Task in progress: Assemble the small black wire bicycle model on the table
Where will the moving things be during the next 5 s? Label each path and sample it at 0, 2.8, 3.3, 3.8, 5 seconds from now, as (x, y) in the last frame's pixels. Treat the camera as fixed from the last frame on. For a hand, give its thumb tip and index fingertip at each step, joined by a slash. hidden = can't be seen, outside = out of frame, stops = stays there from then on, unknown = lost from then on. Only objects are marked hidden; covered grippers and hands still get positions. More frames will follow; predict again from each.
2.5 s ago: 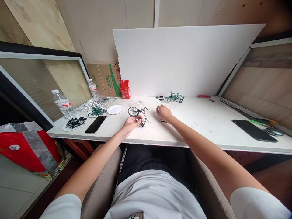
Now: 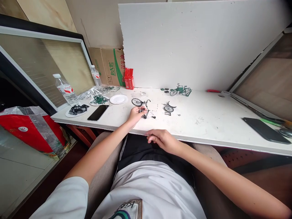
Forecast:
small silver screwdriver: hidden hidden (153, 151) (155, 153) (153, 167)
left hand: (147, 111)/(144, 108) (146, 111)/(146, 110) (133, 119)/(135, 119) (109, 167)/(115, 169) (153, 154)/(153, 151)
right hand: (151, 136)/(144, 136) (146, 143)/(145, 138) (153, 154)/(156, 158) (157, 154)/(161, 161) (154, 169)/(160, 173)

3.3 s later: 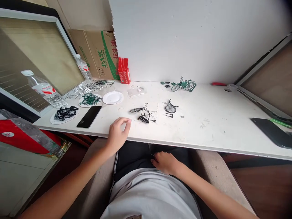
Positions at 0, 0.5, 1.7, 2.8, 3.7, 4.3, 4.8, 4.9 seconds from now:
small silver screwdriver: (153, 156) (155, 160) (153, 176) hidden (175, 106) (166, 110) (160, 112) (159, 111)
left hand: (130, 125)/(132, 125) (105, 183)/(111, 184) (152, 155)/(153, 152) (180, 147)/(181, 147) (159, 114)/(160, 114) (146, 116)/(141, 116) (144, 117)/(140, 114) (144, 116)/(140, 114)
right hand: (152, 160)/(156, 163) (157, 160)/(161, 168) (154, 178)/(161, 184) (182, 141)/(195, 155) (172, 108)/(178, 115) (154, 120)/(153, 121) (159, 111)/(157, 114) (160, 111)/(157, 113)

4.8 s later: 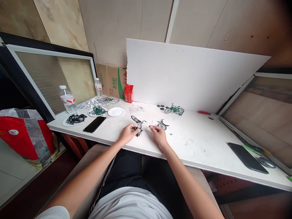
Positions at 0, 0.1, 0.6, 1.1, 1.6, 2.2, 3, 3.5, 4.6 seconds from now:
small silver screwdriver: (152, 127) (152, 126) (148, 127) (147, 129) stops

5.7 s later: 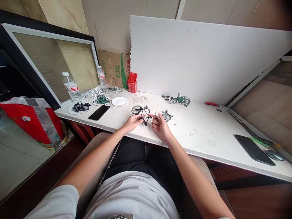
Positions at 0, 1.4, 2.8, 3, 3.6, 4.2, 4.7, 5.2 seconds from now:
right hand: (158, 113)/(150, 116) (154, 116)/(151, 119) (155, 115)/(152, 118) (156, 116)/(153, 118) (154, 117)/(152, 117) (153, 117)/(151, 117) (152, 119)/(151, 117) (154, 116)/(151, 116)

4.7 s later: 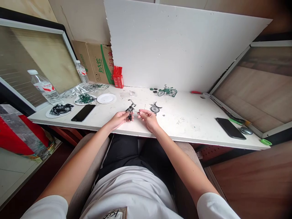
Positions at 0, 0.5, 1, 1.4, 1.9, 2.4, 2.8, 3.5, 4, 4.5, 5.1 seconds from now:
small silver screwdriver: (137, 112) (138, 111) (139, 112) (138, 112) (138, 112) (138, 112) (138, 112) (141, 115) (141, 116) (142, 116) (159, 108)
left hand: (130, 113)/(133, 114) (131, 113)/(133, 115) (131, 113)/(133, 115) (132, 113)/(133, 116) (131, 113)/(133, 116) (131, 113)/(133, 115) (131, 113)/(133, 115) (132, 115)/(135, 115) (135, 120)/(136, 116) stops
right hand: (140, 112)/(139, 111) (141, 110)/(139, 109) (141, 110)/(140, 109) (142, 109)/(139, 110) (141, 110)/(140, 109) (140, 111)/(139, 110) (139, 112)/(139, 110) (133, 117)/(134, 118) (135, 117)/(134, 117) (136, 114)/(135, 117) (157, 109)/(156, 107)

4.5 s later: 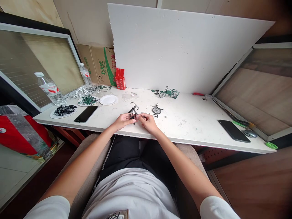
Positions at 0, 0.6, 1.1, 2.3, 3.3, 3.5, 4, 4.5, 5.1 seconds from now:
small silver screwdriver: (143, 117) (160, 110) hidden hidden hidden hidden (159, 109) (159, 105) (146, 112)
black model wheel with fender: (156, 110) (156, 110) (152, 113) (151, 113) (153, 112) (154, 113) (152, 112) (149, 110) (149, 110)
right hand: (138, 116)/(136, 118) (158, 111)/(158, 108) (156, 111)/(154, 112) (158, 112)/(156, 114) (157, 111)/(157, 113) (158, 112)/(158, 112) (159, 113)/(161, 111) (155, 106)/(163, 107) (144, 112)/(152, 112)

